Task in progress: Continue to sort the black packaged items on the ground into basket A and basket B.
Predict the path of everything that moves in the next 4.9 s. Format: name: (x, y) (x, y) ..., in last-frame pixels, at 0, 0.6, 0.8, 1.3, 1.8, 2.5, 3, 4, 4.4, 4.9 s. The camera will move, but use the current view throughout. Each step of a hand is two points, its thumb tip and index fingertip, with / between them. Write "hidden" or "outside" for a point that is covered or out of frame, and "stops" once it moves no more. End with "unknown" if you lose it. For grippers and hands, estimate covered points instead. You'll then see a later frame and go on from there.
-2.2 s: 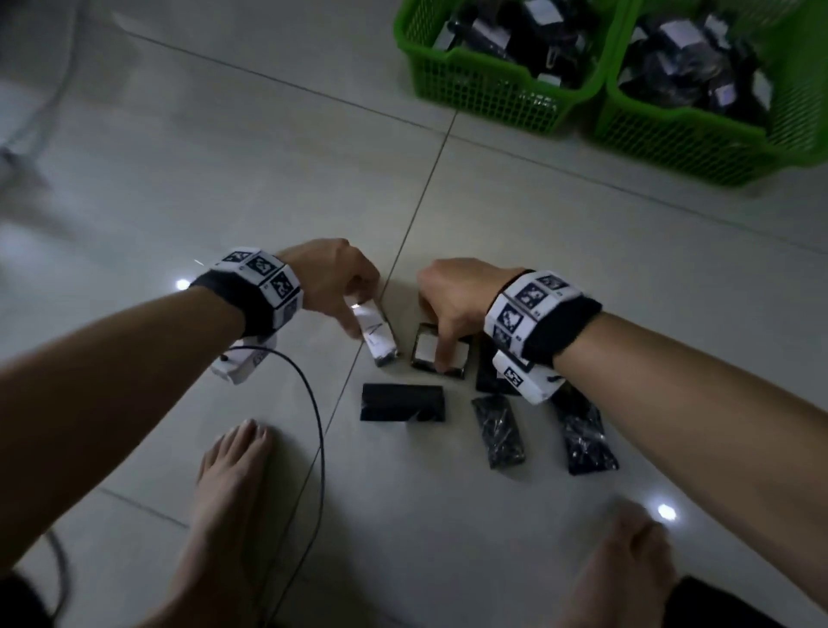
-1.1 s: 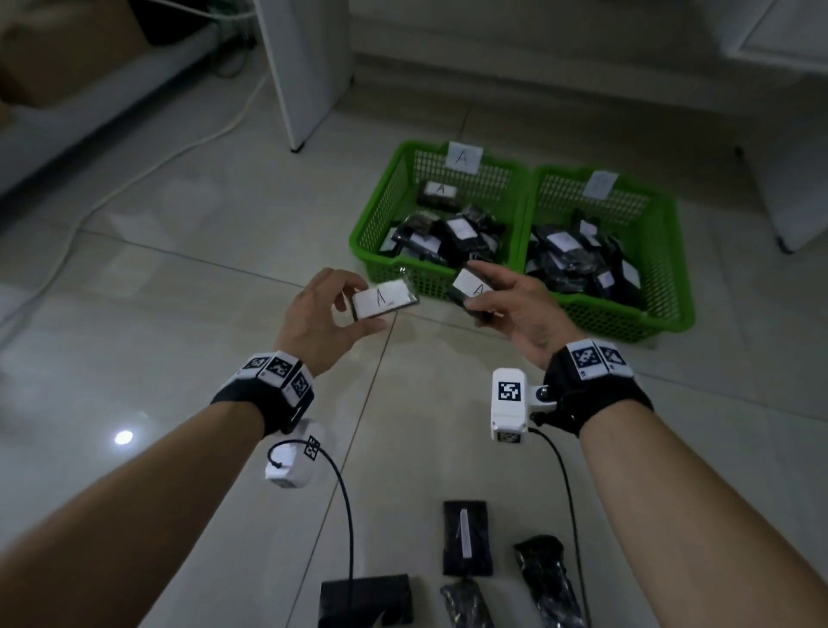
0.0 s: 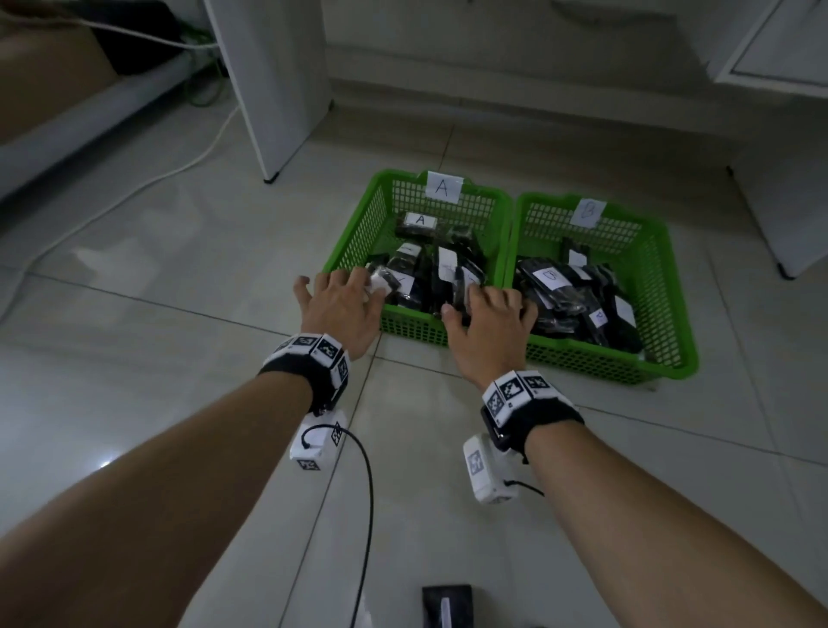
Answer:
small black packet with wide A label: (468, 284) (477, 305) stops
flat black packet with blue A label: (448, 609) (448, 609) (456, 613) (480, 521) (481, 374) (442, 266) hidden hidden hidden (419, 254)
long crinkled black packet with B label: outside outside outside outside (557, 452) (555, 341) (618, 303) hidden hidden (623, 320)
long smooth black packet with A label: outside outside outside outside outside hidden hidden outside outside (432, 485)
small shiny black packet with A label: outside outside outside outside outside hidden hidden outside (486, 590) (502, 473)
left hand: (378, 290)/(366, 292) (453, 463)/(456, 449) outside/(489, 585) (497, 570)/(475, 532) (477, 429)/(468, 376) (449, 285)/(438, 266) (443, 266)/(418, 254) outside outside (427, 532)/(418, 511)
right hand: (451, 305)/(468, 296) (498, 411)/(510, 376) (532, 521)/(536, 511) outside/(557, 615) (586, 426)/(542, 412) (565, 337)/(573, 321) (582, 309)/(607, 305) outside outside (506, 510)/(495, 464)

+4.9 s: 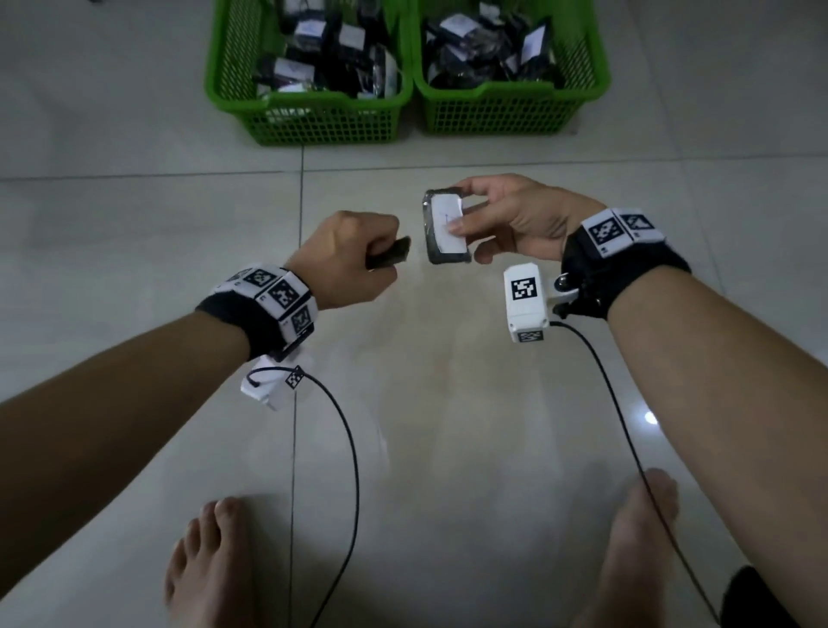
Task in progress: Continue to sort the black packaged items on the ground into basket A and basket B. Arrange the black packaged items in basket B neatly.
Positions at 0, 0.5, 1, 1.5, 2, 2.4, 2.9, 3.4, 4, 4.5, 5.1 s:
long smooth black packet with A label: (388, 253) (382, 184) (313, 1) outside (271, 19) (274, 34) stops
small shiny black packet with A label: (446, 225) (452, 191) (443, 33) (409, 36) (345, 26) stops
narrow black packet with white label: (488, 12) (488, 12) (488, 12) (488, 12) (488, 12) (488, 12) (488, 12) (488, 12) (488, 12) outside outside
black packet with white B label band: hidden hidden hidden hidden hidden hidden outside (494, 10) (489, 21) (489, 31) (489, 31)
large shiny black packet with B label: (462, 29) (462, 29) (462, 29) (462, 29) (462, 29) (462, 29) (462, 29) (476, 34) (475, 17) stops
left hand: (389, 272)/(375, 254) (403, 222)/(363, 166) outside outside outside/(279, 6) outside outside (473, 28)/(460, 8) (418, 10)/outside outside outside
right hand: (450, 234)/(437, 210) (473, 207)/(458, 171) (461, 40)/(468, 13) (409, 31)/(427, 17) (338, 37)/(344, 16) outside (532, 8)/(530, 8) (531, 25)/(521, 34) (516, 21)/(523, 27) outside/(497, 6) outside

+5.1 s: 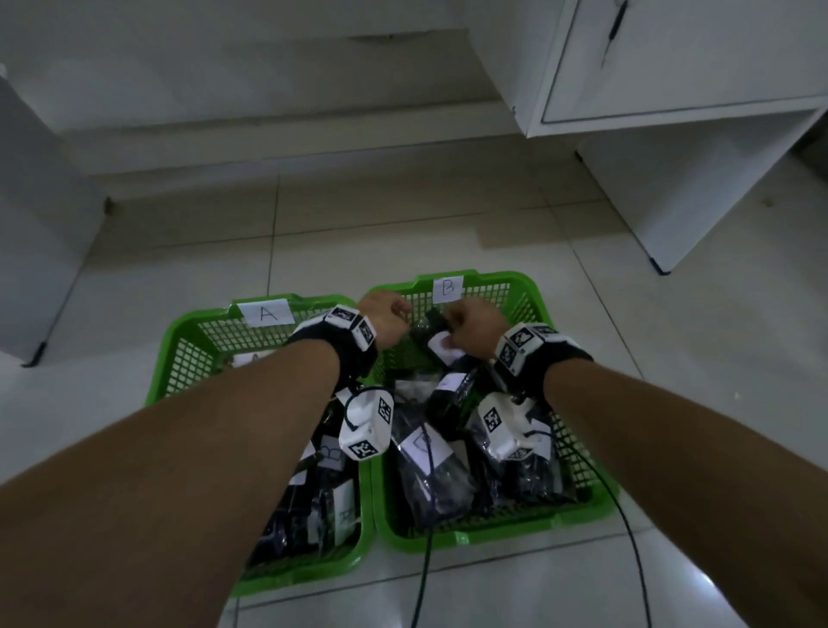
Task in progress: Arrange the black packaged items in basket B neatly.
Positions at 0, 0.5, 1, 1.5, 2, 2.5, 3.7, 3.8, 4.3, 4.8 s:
narrow black packet with white label: (440, 341) (459, 292) (455, 333) (463, 334) stops
thin black packet with B label: hidden (503, 355) (503, 355) (493, 350) (486, 358) (521, 308) (477, 297) (477, 315) (486, 335) (484, 334)
black packet with wide B label: (414, 388) (414, 388) (414, 388) (414, 388) (414, 388) (414, 388) (414, 388) (414, 388) (423, 374) (462, 320)
left hand: (403, 322)/(414, 311) (434, 279)/(428, 283) (390, 348)/(405, 339) (422, 370)/(406, 369) (452, 350)/(457, 355) (491, 335)/(484, 315) (443, 349)/(447, 330) (426, 372)/(430, 365) (421, 360)/(420, 351) (442, 298)/(448, 296)
right hand: (447, 345)/(452, 338) (462, 297)/(455, 279) (455, 326)/(446, 324) (492, 343)/(490, 332) (490, 375)/(481, 344) (523, 324)/(513, 300) (465, 326)/(473, 283) (475, 347)/(476, 313) (502, 366)/(486, 340) (495, 323)/(480, 292)

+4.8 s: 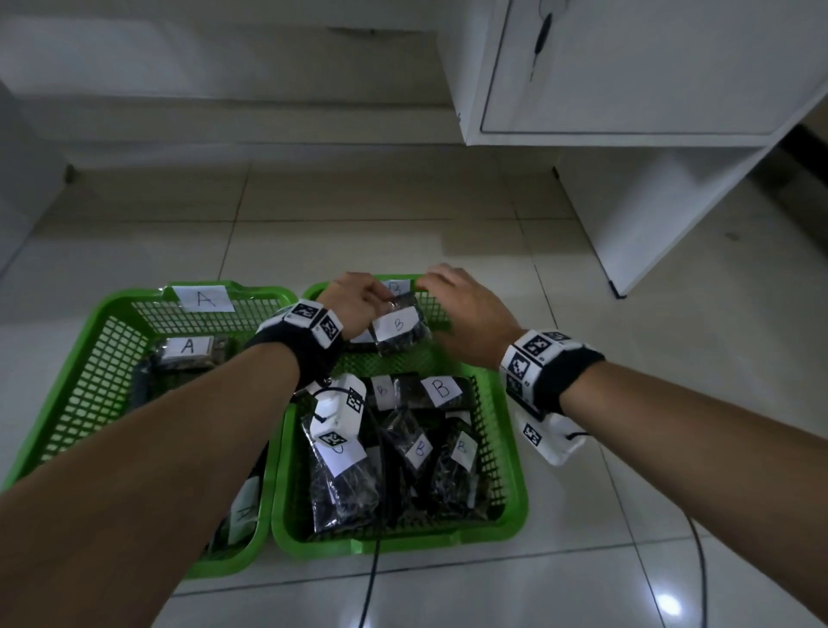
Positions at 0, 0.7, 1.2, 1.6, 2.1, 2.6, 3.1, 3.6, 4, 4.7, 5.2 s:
black packet with wide B label: (400, 324) (389, 336) (375, 335) stops
black packet with white B label band: (384, 392) (384, 392) (382, 391) (383, 353) (383, 367) (366, 367) stops
black packet with slanted B label: (439, 390) (439, 390) (442, 395) (444, 343) (444, 335) (427, 336) (414, 356) (409, 371) (417, 369) (433, 372) (430, 374)
left hand: (383, 300)/(391, 298) (371, 345)/(380, 344) (372, 389)/(374, 375) (366, 354)/(366, 334) (362, 384)/(375, 353) (353, 359)/(370, 329) (354, 378)/(363, 349) (346, 396)/(363, 352) (345, 388)/(362, 348) (350, 383)/(366, 346) (353, 381)/(371, 355)
right hand: (433, 330)/(420, 297) (435, 344)/(432, 331) (431, 408)/(430, 383) (431, 359)/(445, 353) (428, 345)/(440, 321) (421, 359)/(426, 321) (423, 361)/(417, 343) (426, 398)/(423, 361) (429, 395)/(430, 360) (425, 353)/(428, 352) (417, 361)/(431, 358)

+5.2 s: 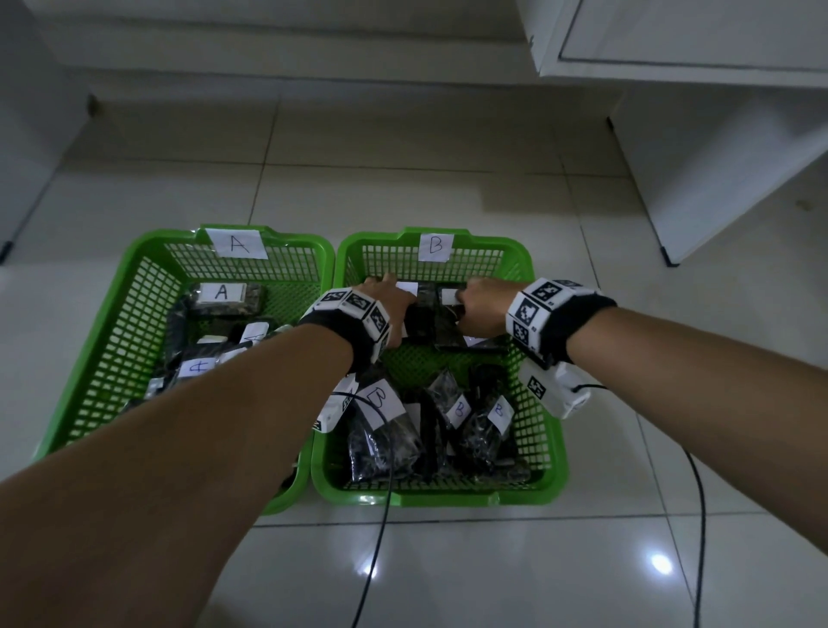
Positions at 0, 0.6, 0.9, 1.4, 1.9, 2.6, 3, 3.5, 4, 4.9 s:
black packet with white B label band: (410, 325) (411, 327) (401, 339) (401, 339) (401, 339) (415, 330) (408, 328) (397, 326) (397, 325) (399, 336)
large shiny black packet with B label: (384, 418) (384, 418) (384, 418) (392, 397) (409, 310) (468, 273) (467, 275) (453, 280) (452, 290) hidden
small shiny black packet with B label: (450, 401) (450, 401) (452, 399) (470, 407) (472, 402) (472, 402) (472, 402) (472, 402) (472, 402) (439, 333)
left hand: (388, 337)/(405, 312) (380, 346)/(408, 303) (394, 320)/(410, 313) (383, 392)/(397, 358) (371, 299)/(392, 287) (399, 331)/(411, 318) (391, 314)/(407, 312) (377, 309)/(398, 309) (379, 325)/(391, 317) (438, 321)/(431, 308)
right hand: (454, 320)/(467, 318) (469, 338)/(474, 319) (452, 382)/(438, 365) (473, 384)/(469, 374) (489, 341)/(501, 339) (485, 311)/(499, 297) (486, 309)/(502, 289) (482, 296)/(486, 288) (482, 280)/(479, 290) (446, 318)/(453, 284)

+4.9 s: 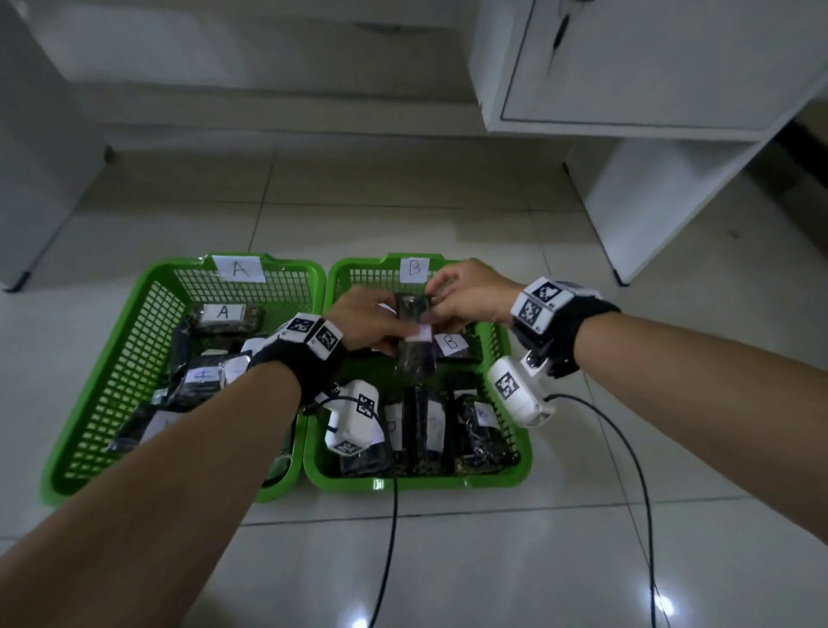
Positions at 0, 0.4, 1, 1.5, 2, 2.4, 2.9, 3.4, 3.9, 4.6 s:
small shiny black packet with B label: (415, 337) (412, 270) (431, 330) stops
thick black packet with faint B label: (432, 427) (432, 427) (432, 427) (432, 427) (434, 431) (412, 317) (438, 277) (463, 265) (398, 319) (316, 269)
flat black packet with large B label: (369, 453) (369, 453) (369, 453) (369, 453) (369, 453) (369, 453) (369, 453) (369, 453) (369, 453) (361, 395)
left hand: (415, 327)/(409, 318) (417, 290)/(409, 288) (379, 346)/(380, 346) (412, 374)/(411, 374) (439, 397)/(434, 384) (381, 306)/(387, 298) (354, 290)/(363, 279) (371, 323)/(382, 323) (384, 328)/(381, 305) (297, 264)/(287, 254)
right hand: (422, 325)/(428, 297) (415, 318)/(429, 285) (454, 343)/(451, 327) (449, 392)/(445, 375) (450, 380)/(440, 373) (413, 356)/(423, 316) (441, 311)/(448, 282) (455, 301)/(474, 278) (399, 353)/(407, 315) (367, 370)/(370, 355)

